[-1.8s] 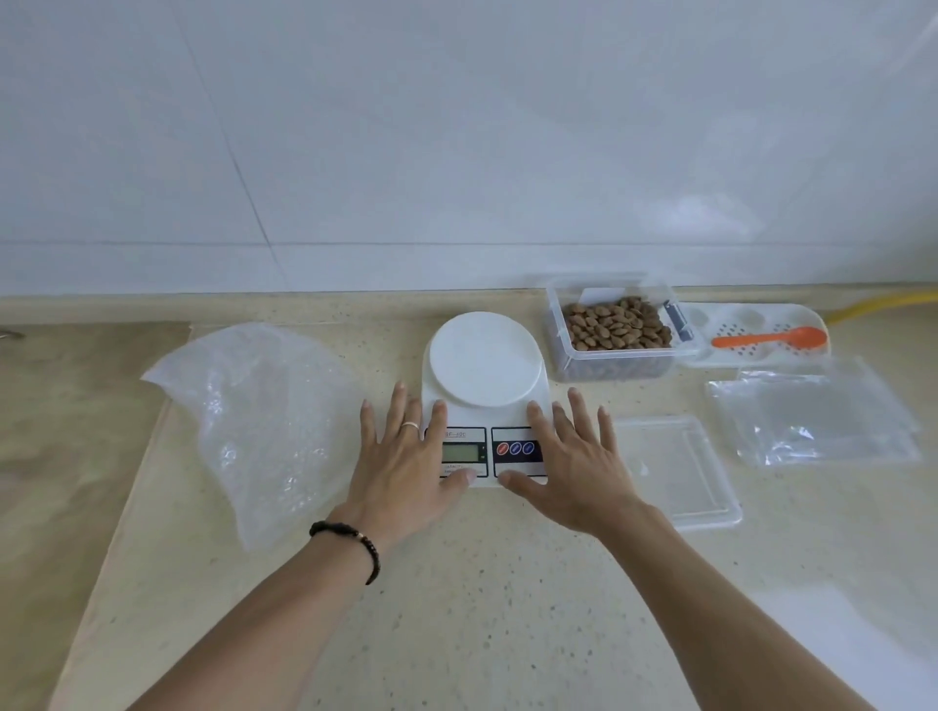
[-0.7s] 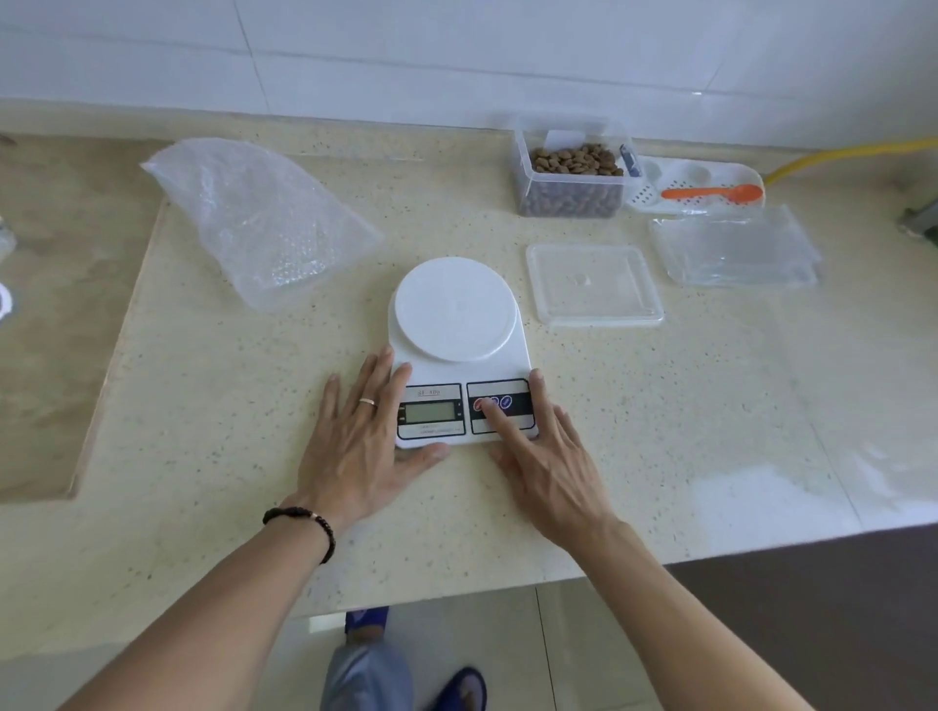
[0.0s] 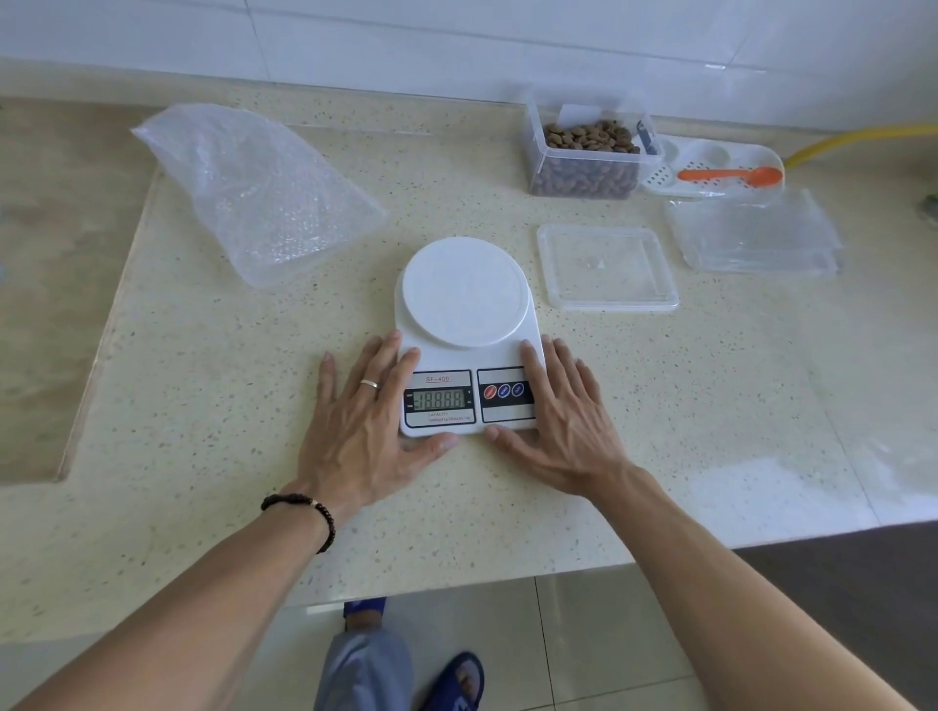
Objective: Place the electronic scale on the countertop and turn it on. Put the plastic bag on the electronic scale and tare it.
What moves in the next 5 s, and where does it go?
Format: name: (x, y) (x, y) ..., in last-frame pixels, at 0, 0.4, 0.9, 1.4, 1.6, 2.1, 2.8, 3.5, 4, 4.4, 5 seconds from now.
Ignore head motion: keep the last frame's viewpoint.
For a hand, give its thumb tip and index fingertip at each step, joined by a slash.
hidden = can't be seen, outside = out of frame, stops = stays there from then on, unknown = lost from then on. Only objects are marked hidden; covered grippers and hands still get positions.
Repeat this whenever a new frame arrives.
clear plastic zip bag: (755, 235) (755, 235) (755, 235) (755, 235) (755, 235) (755, 235) (755, 235) (755, 235) (759, 237) (787, 200) (526, 236)
left hand: (456, 432)/(409, 351) (458, 448)/(414, 365) (458, 446)/(411, 348) (457, 444)/(410, 345) (458, 442)/(410, 343) (458, 442)/(410, 341) (567, 271)/(527, 223) (761, 230)/(732, 185) (735, 231)/(743, 178) (752, 162)/(763, 108) (460, 215)/(443, 164)
right hand: (488, 422)/(529, 337) (490, 434)/(531, 353) (492, 431)/(531, 355) (503, 418)/(528, 347) (534, 386)/(538, 335) (527, 384)/(538, 333) (683, 280)/(690, 264) (808, 223)/(847, 209) (814, 239)/(832, 224) (869, 182)/(855, 172) (631, 219)/(624, 212)

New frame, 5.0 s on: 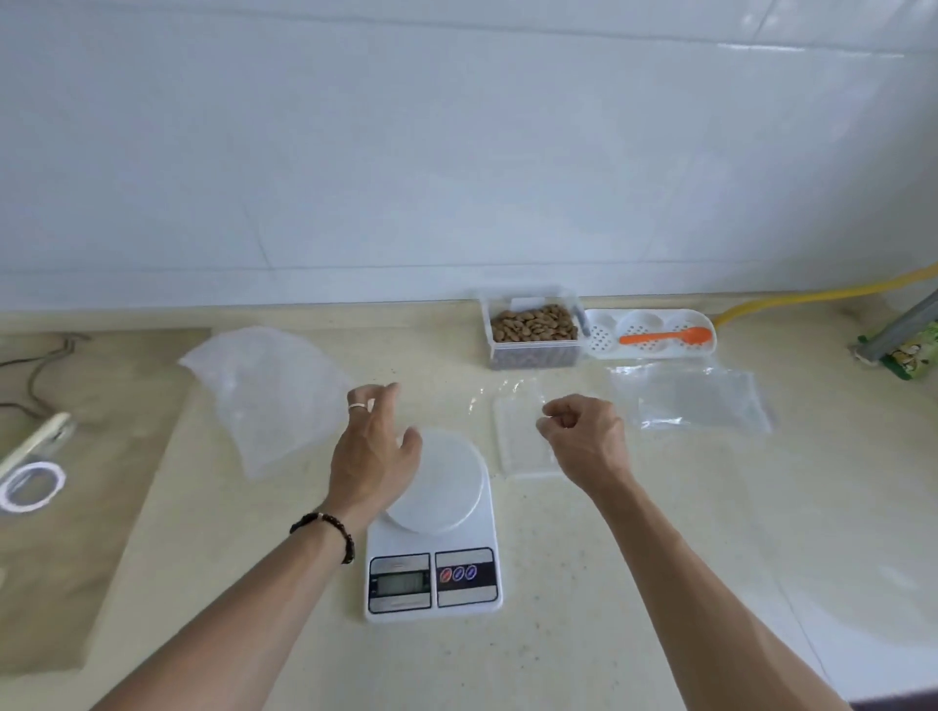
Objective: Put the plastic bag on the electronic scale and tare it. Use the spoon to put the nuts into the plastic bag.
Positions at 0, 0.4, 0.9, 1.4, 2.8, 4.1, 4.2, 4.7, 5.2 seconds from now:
clear plastic zip bag: (466, 432) (429, 470) (419, 469) stops
orange plastic spoon: (667, 337) (667, 337) (667, 337) (667, 337) (667, 337) (649, 337) (655, 331) (653, 291) (571, 388)
left hand: (409, 428)/(397, 387) (377, 460)/(362, 414) (404, 617)/(379, 552) (422, 639)/(380, 545) (402, 570)/(381, 511) (642, 331)/(638, 336) (653, 325)/(647, 335) (617, 316)/(625, 320) (482, 384)/(484, 370)
right hand: (547, 418)/(543, 410) (495, 454)/(496, 448) (501, 521)/(501, 522) (469, 602)/(474, 569) (488, 531)/(500, 493) (667, 349)/(661, 345) (668, 350)/(665, 344) (646, 292)/(641, 304) (559, 399)/(550, 402)

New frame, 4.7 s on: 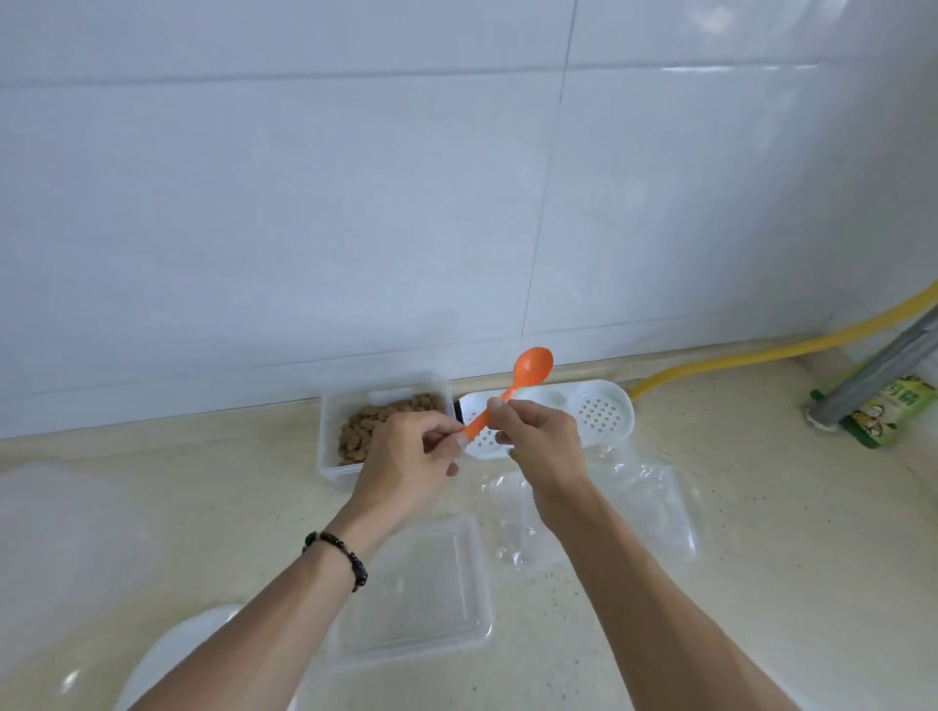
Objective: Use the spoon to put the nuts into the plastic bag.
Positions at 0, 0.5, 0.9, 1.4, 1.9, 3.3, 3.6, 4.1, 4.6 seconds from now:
clear plastic zip bag: (169, 674) (169, 674) (185, 694) (88, 696) (156, 619) (225, 479) (217, 474) (238, 445) (246, 446)
orange plastic spoon: (503, 399) (376, 562) (314, 608) (293, 540) (308, 505) (420, 424) (393, 445) (397, 411) (338, 387)
left hand: (458, 436)/(469, 441) (252, 567)/(267, 537) (233, 612)/(253, 591) (200, 569)/(205, 591) (159, 544)/(164, 572) (300, 506)/(291, 426) (295, 495)/(286, 417) (326, 454)/(305, 384) (337, 440)/(309, 373)
right hand: (492, 401)/(484, 420) (366, 577)/(356, 582) (305, 662)/(305, 676) (258, 622)/(268, 619) (303, 593)/(287, 575) (446, 419)/(453, 412) (415, 441)/(431, 433) (426, 412)/(442, 407) (381, 394)/(364, 376)

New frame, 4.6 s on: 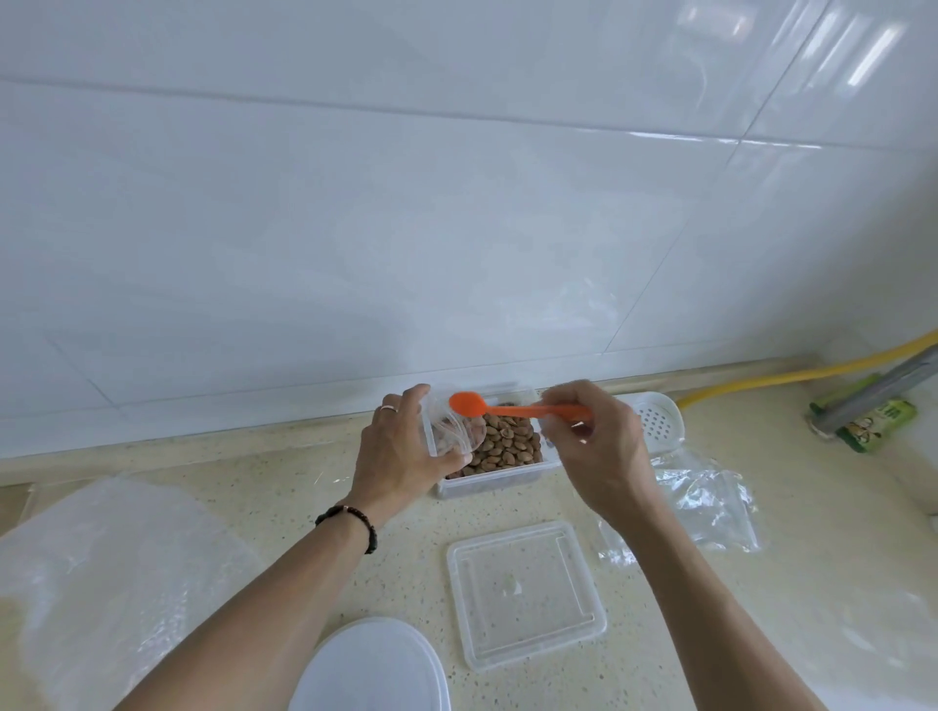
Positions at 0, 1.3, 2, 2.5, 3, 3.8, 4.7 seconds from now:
clear plastic zip bag: (393, 462) (396, 461) (384, 462) (363, 467) (386, 458) (380, 467) (404, 445)
orange plastic spoon: (517, 409) (521, 408) (549, 416) (517, 446) (547, 411) (539, 438) (539, 402)
left hand: (468, 454)/(428, 386) (473, 449)/(429, 380) (451, 459)/(406, 384) (438, 477)/(400, 394) (462, 460)/(421, 380) (450, 480)/(409, 397) (475, 449)/(433, 374)
right hand: (550, 416)/(542, 400) (556, 398)/(555, 385) (587, 413)/(590, 404) (546, 442)/(546, 432) (580, 417)/(586, 404) (565, 424)/(560, 415) (577, 396)/(580, 383)

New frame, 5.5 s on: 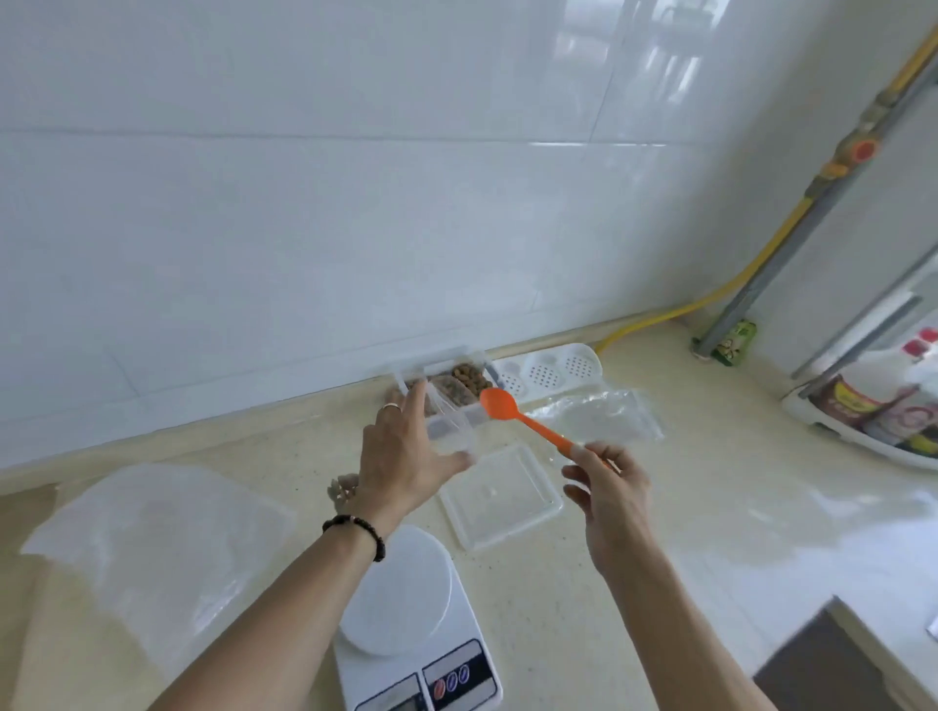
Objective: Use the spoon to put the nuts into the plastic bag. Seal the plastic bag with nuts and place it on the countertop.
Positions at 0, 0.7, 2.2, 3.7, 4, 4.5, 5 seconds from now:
clear plastic zip bag: (406, 452) (454, 520) (397, 577) (397, 577) (412, 564) (453, 454) (462, 510)
orange plastic spoon: (539, 428) (563, 606) hidden (560, 612) stops
left hand: (476, 451)/(424, 380) (542, 564)/(500, 453) (357, 576)/(344, 536) (468, 487)/(449, 457) (480, 486)/(472, 498) (428, 406)/(433, 423) (454, 411)/(454, 436)
right hand: (569, 452)/(586, 453) (597, 620)/(597, 632) (465, 530)/(476, 491) (522, 516)/(536, 491) (517, 509)/(528, 488) (511, 445)/(496, 475) (516, 438)/(516, 467)

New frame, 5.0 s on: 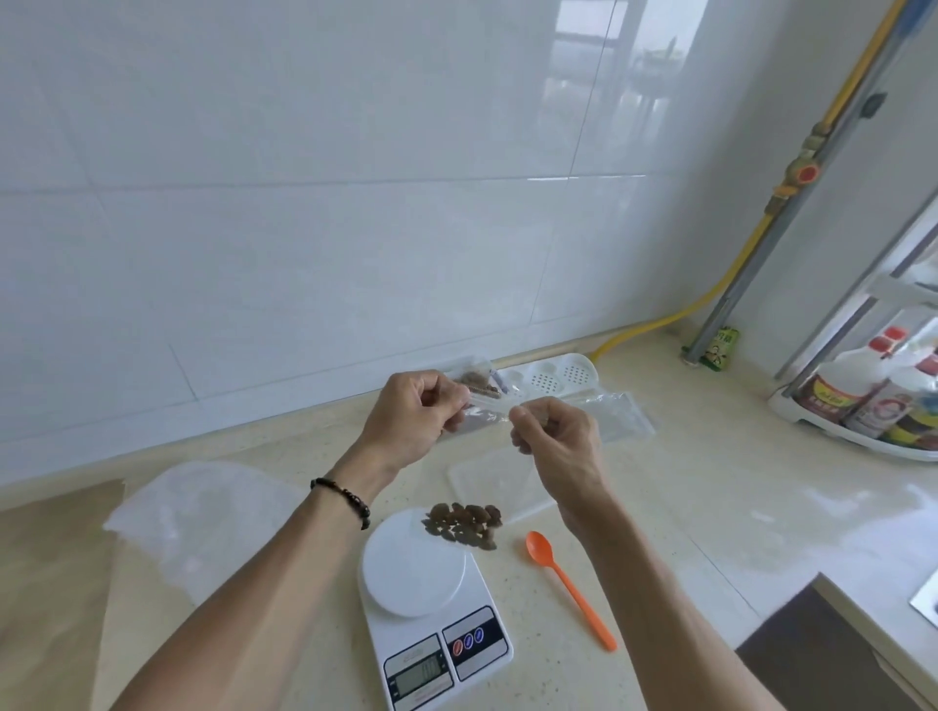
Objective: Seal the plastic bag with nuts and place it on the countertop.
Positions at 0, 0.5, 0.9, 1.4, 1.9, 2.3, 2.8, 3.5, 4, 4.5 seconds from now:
clear plastic zip bag: (472, 476) (479, 474) (481, 452) (509, 451) (595, 433) (703, 458) (713, 453) (717, 412) stops
left hand: (464, 390)/(464, 409) (477, 394)/(475, 407) (494, 394)/(494, 409) (513, 385)/(509, 398) (577, 367)/(582, 375) (665, 421)/(658, 431) (715, 471)/(702, 449) (711, 425)/(701, 405) (617, 430)/(590, 390) (584, 441)/(573, 397)
right hand: (514, 410)/(513, 430) (515, 404)/(513, 419) (507, 405)/(508, 409) (546, 398)/(551, 411) (621, 468)/(618, 465) (721, 486)/(740, 487) (745, 470)/(746, 463) (727, 434)/(727, 417) (630, 419)/(641, 409) (626, 424)/(630, 410)

